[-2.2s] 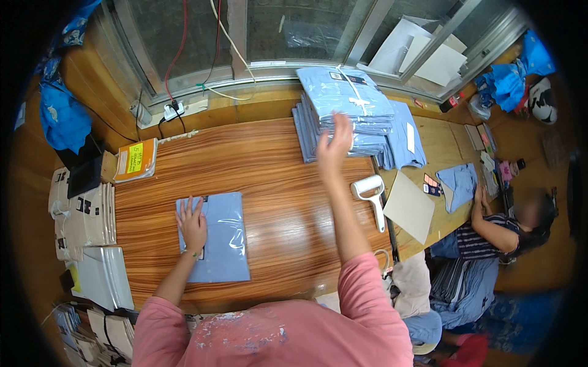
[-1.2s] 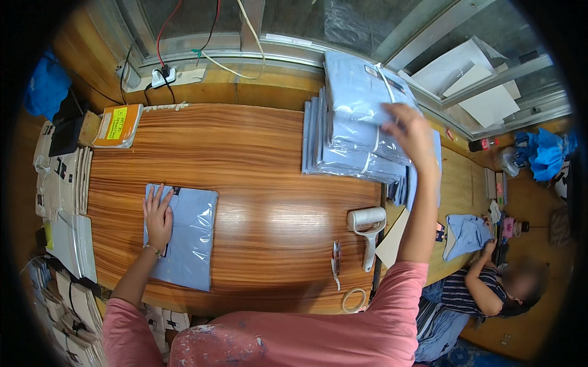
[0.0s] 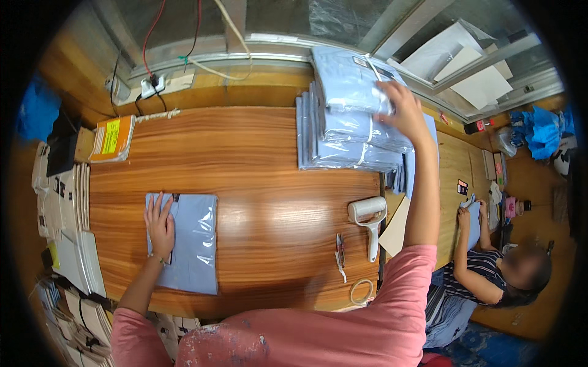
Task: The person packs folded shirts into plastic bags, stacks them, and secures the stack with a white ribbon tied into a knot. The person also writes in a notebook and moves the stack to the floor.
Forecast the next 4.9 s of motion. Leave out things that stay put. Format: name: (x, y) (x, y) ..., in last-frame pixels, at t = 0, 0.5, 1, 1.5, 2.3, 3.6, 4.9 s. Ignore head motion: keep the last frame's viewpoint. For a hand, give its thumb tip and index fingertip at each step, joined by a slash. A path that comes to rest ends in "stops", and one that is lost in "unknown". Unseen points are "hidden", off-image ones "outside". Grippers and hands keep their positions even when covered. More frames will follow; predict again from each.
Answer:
tied bundle of bagged blue shirts: (356, 84) (363, 68) (364, 73) (363, 91) (363, 91) (352, 149) (355, 124)
stack of bagged blue shirts: (360, 134) (360, 134) (360, 134) (360, 134) (359, 139) (269, 208) (273, 213)
white ribbon: hidden (346, 137) (346, 137) (346, 137) (365, 145) (264, 213) (264, 222)
right hand: (379, 111)/(381, 84) (376, 84)/(387, 59) (370, 99)/(393, 70) (366, 170)/(362, 168) (375, 131)/(364, 131) (359, 200)/(369, 192) (393, 142)/(405, 146)

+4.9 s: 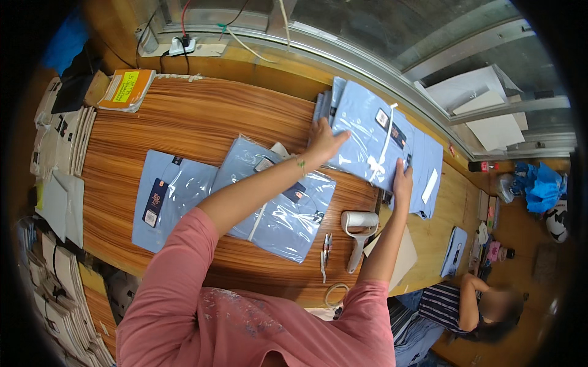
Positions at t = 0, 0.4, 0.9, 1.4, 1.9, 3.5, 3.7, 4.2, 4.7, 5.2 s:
tied bundle of bagged blue shirts: (369, 133) (366, 126) (370, 114) stops
stack of bagged blue shirts: (273, 200) (273, 200) (273, 200) (250, 206) (221, 214) (181, 243) (181, 243) (181, 243) (182, 243) (180, 238)
small bunch of bagged blue shirts: hidden hidden hidden hidden hidden hidden hidden hidden (184, 240) (263, 281)
white ribbon: (264, 204) (264, 204) (264, 204) (241, 211) (211, 217) (224, 258) (198, 260) (219, 265) (232, 257) (232, 257)
left hand: (349, 133)/(327, 122) (292, 156)/(280, 127) (200, 233)/(201, 219) (195, 221)/(191, 203) (189, 226)/(181, 195) (216, 247)/(212, 243) (186, 242)/(194, 242) (113, 236)/(116, 235) (150, 229)/(148, 213) (158, 231)/(150, 205)
right hand: (400, 159)/(409, 165) (360, 172)/(370, 150) (331, 196)/(353, 184) (276, 240)/(281, 233) (260, 226)/(264, 215) (288, 261)/(292, 257) (224, 254)/(231, 242) (268, 245)/(273, 241) (219, 245)/(224, 240) (294, 291)/(297, 279)

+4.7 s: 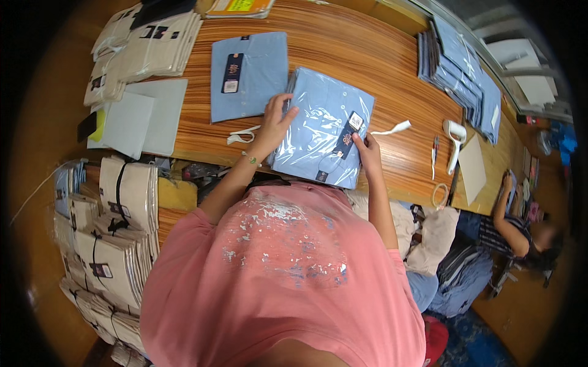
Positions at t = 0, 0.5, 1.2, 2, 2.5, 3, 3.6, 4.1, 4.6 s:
stack of bagged blue shirts: (322, 128) (319, 125) (301, 123) (319, 132) (317, 129) (321, 135) (321, 135) (304, 128) (319, 130)
bagged blue shirt with tag: (249, 76) (249, 76) (249, 76) (249, 76) (249, 76) (244, 77) (310, 90) (304, 117) hidden
bagged blue shirt with tag: hidden hidden hidden hidden hidden hidden (233, 60) (233, 60) (246, 75)
small bunch of bagged blue shirts: (323, 127) (390, 172) (380, 140) (421, 182) (436, 186) (433, 173) (438, 183) (354, 125) (321, 128)
left hand: (295, 109)/(289, 97) (293, 119)/(282, 96) (289, 114)/(282, 97) (329, 99)/(325, 84) (298, 117)/(280, 98) (227, 76)/(214, 58) (272, 72)/(261, 55) (295, 97)/(294, 96) (234, 60)/(214, 56)
right hand: (354, 135)/(354, 134) (421, 176)/(418, 169) (417, 148)/(416, 140) (418, 174)/(408, 157) (429, 180)/(427, 162) (420, 173)/(416, 157) (427, 179)/(423, 161) (383, 147)/(368, 136) (366, 141)/(370, 137)

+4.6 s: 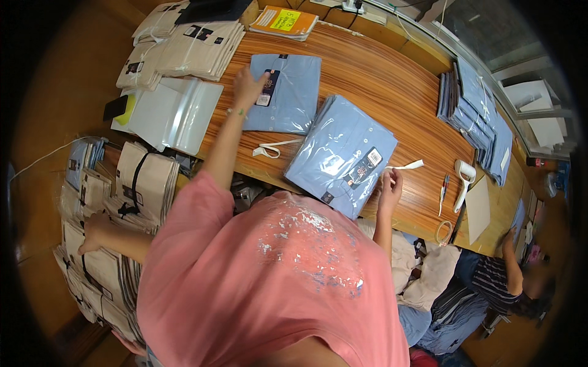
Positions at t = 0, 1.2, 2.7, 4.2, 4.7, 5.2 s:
stack of bagged blue shirts: (340, 157) (344, 160) (348, 150) (355, 140) stops
bagged blue shirt with tag: (283, 94) (352, 159) (351, 148) (355, 138) stops
left hand: (272, 77)/(253, 69) (329, 127)/(319, 113) (306, 135)/(312, 141) (371, 90)/(369, 77) (368, 102)/(366, 91) (368, 104)/(366, 92)
right hand: (382, 173)/(386, 170) (384, 165)/(394, 162) (384, 167)/(382, 168) (382, 96)/(389, 85) (368, 102)/(370, 93) unknown

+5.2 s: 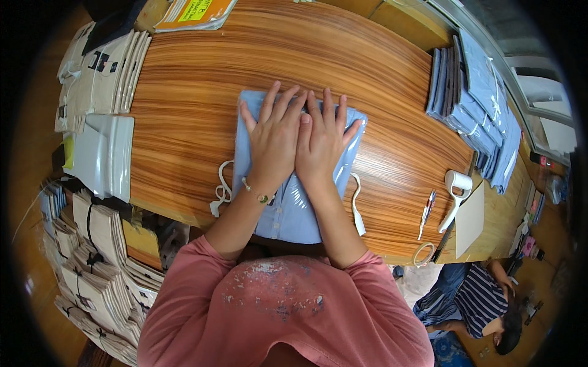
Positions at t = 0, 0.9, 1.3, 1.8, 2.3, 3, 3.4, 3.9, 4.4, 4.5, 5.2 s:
stack of bagged blue shirts: (296, 168) (296, 168) (296, 168) (293, 168) (291, 198) (293, 221) (292, 217) (292, 211) (290, 211) (288, 212) (289, 198)
bagged blue shirt with tag: (296, 165) (296, 165) (296, 165) (292, 165) (291, 196) (293, 222) (292, 218) (292, 211) (290, 209) (288, 210) (289, 196)
left hand: (305, 116)/(303, 94) (307, 113)/(305, 93) (305, 103)/(306, 86) (303, 107)/(292, 76) (289, 170)/(282, 148) (276, 205)/(276, 166) (276, 200)/(276, 165) (275, 201)/(276, 166) (278, 192)/(280, 160) (279, 188)/(281, 158) (285, 165)/(297, 110)

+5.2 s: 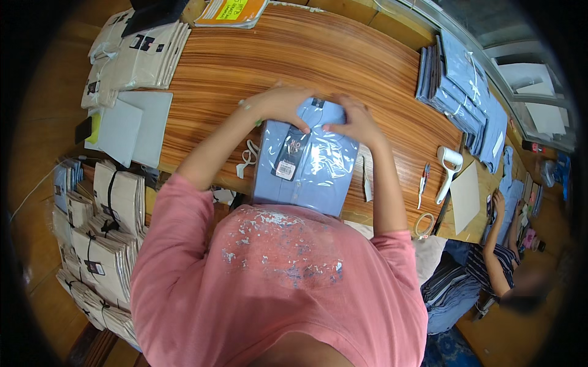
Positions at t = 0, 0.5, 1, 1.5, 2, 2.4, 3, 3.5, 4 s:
stack of bagged blue shirts: (307, 159) (306, 149) (307, 148) (310, 147) (310, 144) (310, 140) (309, 139) (308, 143) (307, 152)
bagged blue shirt with tag: (307, 157) (306, 146) (307, 143) (311, 141) (311, 139) (311, 134) (310, 134) (308, 138) (307, 151)
left hand: (305, 129)/(314, 91) (285, 113)/(279, 107) (253, 170)/(256, 157) (262, 195)/(261, 168) (265, 191)/(262, 177) (262, 188)/(257, 174) (261, 188)/(255, 180) (262, 193)/(255, 177) (241, 186)/(219, 163)
right hand: (330, 126)/(340, 95) (349, 120)/(351, 113) (349, 187)/(353, 172) (326, 208)/(349, 187) (323, 201)/(343, 184) (319, 200)/(345, 183) (320, 200)/(341, 185) (321, 201)/(343, 188) (355, 209)/(380, 196)

